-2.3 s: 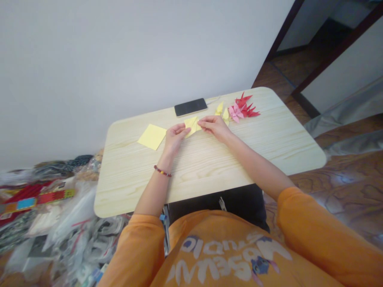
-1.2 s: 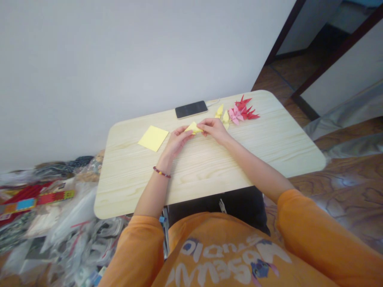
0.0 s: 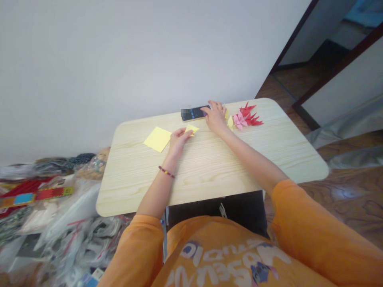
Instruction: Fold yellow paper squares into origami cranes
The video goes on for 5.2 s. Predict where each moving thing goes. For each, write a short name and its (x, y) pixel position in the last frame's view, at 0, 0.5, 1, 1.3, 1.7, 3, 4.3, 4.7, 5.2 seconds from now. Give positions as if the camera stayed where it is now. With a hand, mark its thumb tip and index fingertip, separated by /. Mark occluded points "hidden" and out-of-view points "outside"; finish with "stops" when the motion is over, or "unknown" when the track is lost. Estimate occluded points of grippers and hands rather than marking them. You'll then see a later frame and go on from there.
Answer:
partly folded yellow paper crane: (191, 129) (200, 124) (202, 128) (202, 128) (202, 126) (204, 128) (201, 128) stops
left hand: (194, 131)/(192, 129) (201, 125)/(198, 122) (204, 126)/(199, 123) (202, 126)/(199, 124) (203, 126)/(202, 123) (205, 125)/(203, 124) (206, 126)/(201, 124) (206, 127)/(201, 125) (203, 123)/(201, 124)
right hand: (207, 113)/(202, 110) (203, 122)/(204, 124) (203, 124)/(205, 125) (204, 124)/(205, 126) (205, 124)/(204, 127) (207, 125)/(208, 128) (206, 123)/(207, 124) (204, 128)/(206, 127) (204, 128)/(207, 127)

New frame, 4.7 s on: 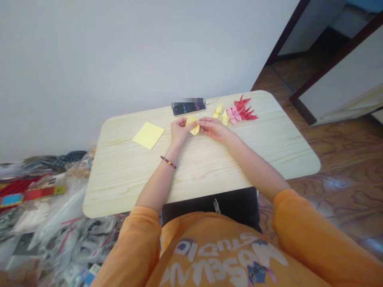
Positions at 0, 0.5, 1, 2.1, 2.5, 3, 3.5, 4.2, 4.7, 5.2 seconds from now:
right hand: (196, 123)/(199, 122) (196, 123)/(200, 122) (195, 123)/(200, 122) (196, 124)/(198, 119) (195, 125)/(198, 120) (195, 122)/(199, 121) (195, 124)/(199, 120) (194, 128)/(199, 124) (198, 121)/(204, 118) (199, 119)/(204, 114)

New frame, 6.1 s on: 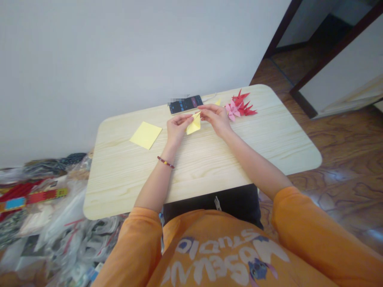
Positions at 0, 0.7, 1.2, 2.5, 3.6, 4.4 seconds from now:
left hand: (195, 118)/(192, 116) (196, 119)/(193, 117) (197, 120)/(194, 118) (194, 123)/(194, 122) (194, 120)/(182, 104) (197, 125)/(190, 116)
right hand: (200, 108)/(198, 108) (200, 109)/(201, 107) (197, 114)/(200, 110) (199, 119)/(205, 112) (195, 126)/(198, 119) (196, 118)/(198, 119)

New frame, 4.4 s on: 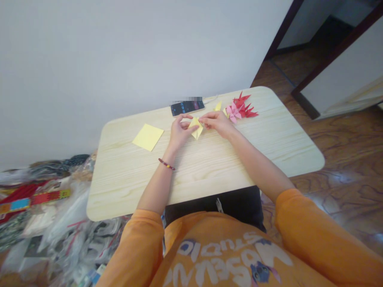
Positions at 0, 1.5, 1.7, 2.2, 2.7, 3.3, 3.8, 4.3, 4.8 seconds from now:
right hand: (198, 120)/(199, 121) (196, 122)/(199, 123) (196, 122)/(201, 123) (195, 117)/(202, 119) (194, 125)/(199, 122) (197, 126)/(199, 122) (197, 129)/(198, 124) stops

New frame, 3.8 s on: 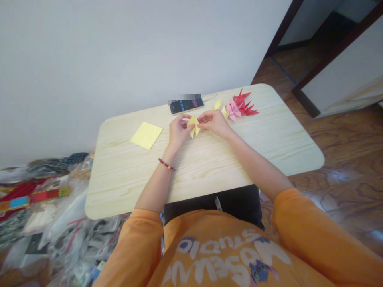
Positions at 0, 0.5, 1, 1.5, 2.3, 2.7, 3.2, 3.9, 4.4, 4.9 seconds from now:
partly folded yellow paper crane: (193, 126) (194, 126) (195, 128) (196, 129) (196, 130) (196, 130) (196, 129) (197, 133) (195, 130) (192, 127)
left hand: (194, 126)/(192, 119) (195, 126)/(193, 120) (198, 127)/(194, 122) (197, 129)/(191, 123) (198, 130)/(191, 123) (198, 130)/(191, 122) (199, 129)/(191, 122) (202, 132)/(192, 125) (199, 129)/(190, 123) (196, 126)/(184, 123)
right hand: (196, 127)/(197, 122) (196, 128)/(199, 122) (196, 130)/(200, 122) (197, 123)/(198, 122) (196, 124)/(198, 123) (196, 123)/(198, 123) (197, 123)/(199, 123) (199, 112)/(203, 115) (197, 120)/(199, 123) (196, 123)/(198, 125)

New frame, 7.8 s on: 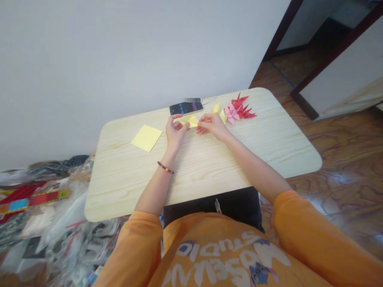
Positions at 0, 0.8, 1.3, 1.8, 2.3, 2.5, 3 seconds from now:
left hand: (190, 124)/(183, 116) (193, 127)/(193, 124) (195, 125)/(194, 124) (196, 121)/(189, 122) (194, 124)/(188, 118) stops

